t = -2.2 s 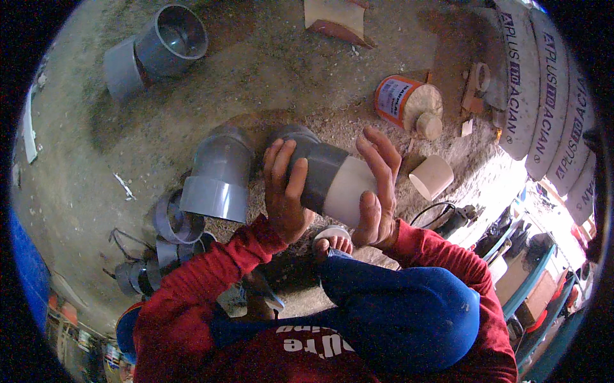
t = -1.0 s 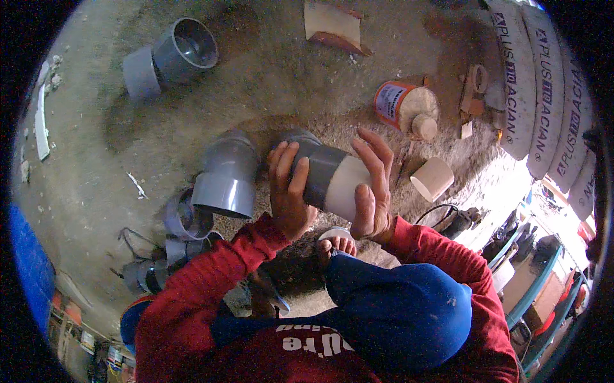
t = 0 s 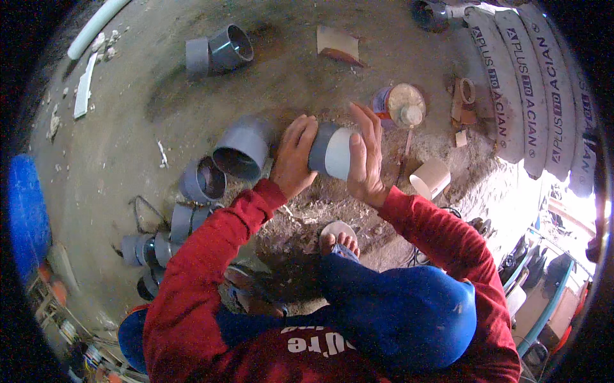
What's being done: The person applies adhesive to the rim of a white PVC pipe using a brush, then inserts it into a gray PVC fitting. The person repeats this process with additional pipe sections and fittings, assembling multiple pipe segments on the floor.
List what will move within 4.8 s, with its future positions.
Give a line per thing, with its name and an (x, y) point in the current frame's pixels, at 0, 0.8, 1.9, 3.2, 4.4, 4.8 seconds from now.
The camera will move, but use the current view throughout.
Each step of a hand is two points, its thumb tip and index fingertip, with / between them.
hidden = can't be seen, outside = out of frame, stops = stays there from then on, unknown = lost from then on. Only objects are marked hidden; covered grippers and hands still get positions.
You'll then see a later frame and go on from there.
left hand: (318, 164)/(316, 120) (320, 176)/(318, 136) (315, 157)/(311, 120) (315, 157)/(306, 117) (307, 162)/(288, 129) (312, 164)/(290, 131)
right hand: (353, 137)/(354, 105) (354, 154)/(354, 119) (354, 135)/(355, 108) (342, 123)/(339, 105) (350, 125)/(341, 106) (353, 121)/(344, 103)

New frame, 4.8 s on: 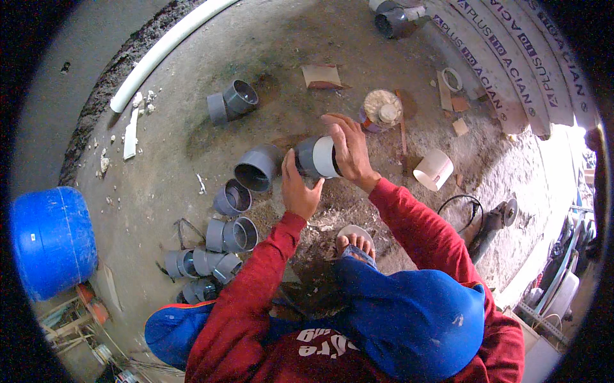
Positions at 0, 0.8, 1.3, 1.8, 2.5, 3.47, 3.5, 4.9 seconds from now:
gray PVC elbow with white pipe insert: (315, 157) (316, 159) (307, 138) (257, 129) (188, 166) (188, 179) (188, 179) (198, 180)
large gray PVC elbow: (258, 168) (258, 168) (258, 168) (258, 168) (258, 168) (243, 173) (243, 174) (322, 137)
left hand: (320, 177)/(292, 150) (321, 173)/(302, 141) (308, 160)/(300, 131) (249, 148)/(253, 117) (180, 186)/(186, 159) (199, 206)/(170, 183) (200, 206)/(169, 183) (199, 206)/(186, 176)
right hand: (331, 129)/(325, 118) (331, 135)/(324, 120) (399, 119)/(378, 114) (344, 224)/(341, 224) (323, 209)/(318, 192) (277, 179)/(235, 132) (277, 181)/(235, 134) (343, 154)/(326, 114)

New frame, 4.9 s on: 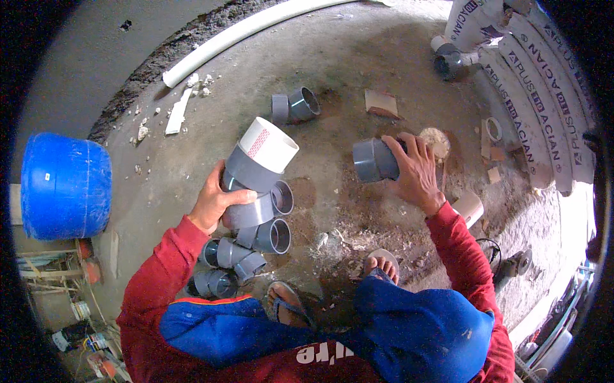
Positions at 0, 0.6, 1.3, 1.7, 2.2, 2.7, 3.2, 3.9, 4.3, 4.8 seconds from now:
gray PVC elbow with white pipe insert: (254, 170) (256, 177) (261, 185) (251, 209) (276, 198) (308, 190) (331, 194) (338, 209) (350, 224) (336, 188)
large gray PVC elbow: (378, 160) (386, 164) stops
left hand: (251, 195)/(241, 164) (247, 216)/(249, 157) (242, 234)/(248, 154) (237, 185)/(256, 165) (258, 226)/(264, 151) (288, 225)/(289, 154) (314, 214)/(306, 164) (333, 248)/(322, 179) (334, 266)/(331, 188) (315, 232)/(314, 152)
right hand: (392, 179)/(387, 139) (374, 175)/(367, 160) (356, 165)/(349, 142) (360, 169)/(335, 147) (373, 168)/(349, 155) (337, 192)/(332, 132) (372, 145)/(347, 140) (370, 155)/(338, 153) (380, 183)/(352, 158) (382, 178)/(369, 150)

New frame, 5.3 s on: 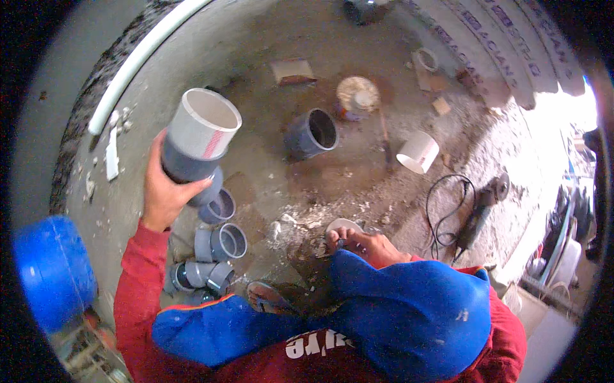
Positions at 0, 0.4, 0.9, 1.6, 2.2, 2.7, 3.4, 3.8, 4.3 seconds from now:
gray PVC elbow with white pipe insert: (197, 146) (205, 127) (249, 124) (245, 132) (222, 156) stops
short white PVC pipe section: (418, 152) (418, 152) (418, 151) (411, 146) (343, 199) (338, 220) (176, 311) (180, 317) (175, 311)
left hand: (205, 181)/(170, 130) (216, 155)/(185, 114) (254, 146)/(230, 116) (250, 157)/(221, 126) (361, 222)/(345, 186) (345, 246)/(339, 210) (201, 340)/(153, 291) (203, 342)/(155, 296) (199, 339)/(149, 292)
right hand: (348, 253)/(345, 246) (358, 258)/(357, 257) (421, 172)/(439, 136) (425, 168)/(428, 138) (363, 225)/(361, 176) (335, 210)/(326, 204) (245, 140)/(231, 130) (230, 151)/(230, 141) (189, 116)/(198, 92)

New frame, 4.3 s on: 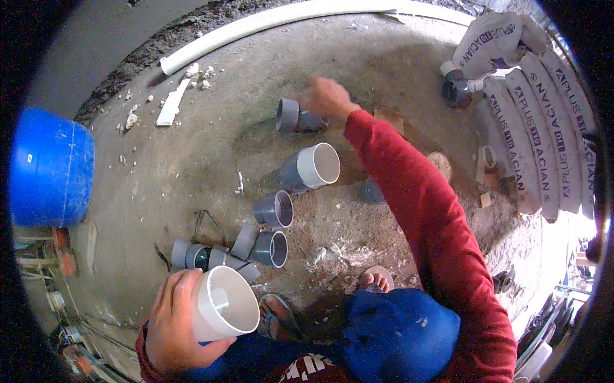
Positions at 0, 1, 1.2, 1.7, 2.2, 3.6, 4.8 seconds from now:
large gray PVC elbow: (372, 191) (372, 191) (372, 191) (372, 191) (384, 185) (371, 209) (371, 209)
large gray PVC elbow: (301, 115) (367, 145) (367, 136) (357, 144) stops
short white PVC pipe section: (224, 304) (219, 299) (220, 292) (224, 282) (237, 277) (150, 240) (125, 292)
small gray PVC elbow: (260, 245) (260, 245) (260, 245) (260, 245) (260, 245) (260, 245) (314, 241)
left hand: (229, 339)/(198, 272) (222, 336)/(188, 263) (224, 327)/(197, 255) (231, 319)/(203, 247) (243, 311)/(221, 242) (178, 287)/(117, 220) (157, 328)/(95, 282)
right hand: (289, 114)/(303, 96) (381, 152)/(364, 130) (375, 145)/(359, 128) (388, 152)/(392, 126) (401, 186)/(402, 176) (379, 225)/(377, 205) (332, 264)/(328, 253)

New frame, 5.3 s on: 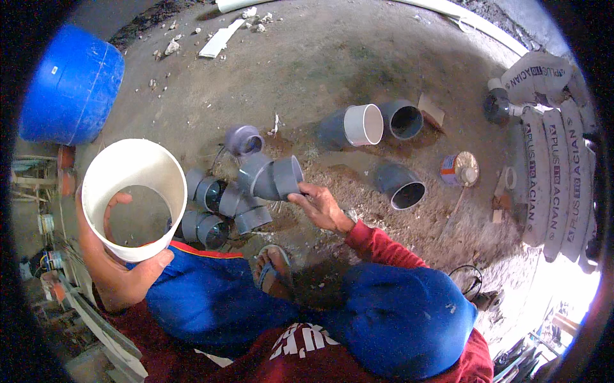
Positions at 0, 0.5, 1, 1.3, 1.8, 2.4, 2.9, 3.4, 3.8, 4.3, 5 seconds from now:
short white PVC pipe section: (134, 199) (148, 198) (173, 187) (304, 213) (360, 229) (417, 240) (424, 256) (440, 239) (438, 242) (434, 246) (433, 245)
small gray PVC elbow: (272, 177) (323, 179) (311, 176) stops
purple-gray PVC reducer: (244, 141) (215, 108) (215, 101) stops
left hand: (156, 253)/(99, 178) (166, 256)/(113, 172) (189, 244)/(144, 152) (294, 251)/(295, 174) (351, 258)/(365, 204) (402, 245)/(432, 221) (413, 271)/(432, 238) (429, 256)/(446, 221) (423, 255)/(442, 224) (422, 255)/(438, 227) (420, 258)/(437, 227)
right hand: (292, 199)/(291, 193) (328, 164)/(329, 177) (325, 188)/(326, 180) (323, 245)/(327, 217) (404, 226)/(400, 215) (432, 224)/(421, 224) (434, 246)/(438, 236) (467, 217)/(461, 223) (460, 228)/(455, 230) (457, 222)/(451, 225) (457, 221)/(448, 231)

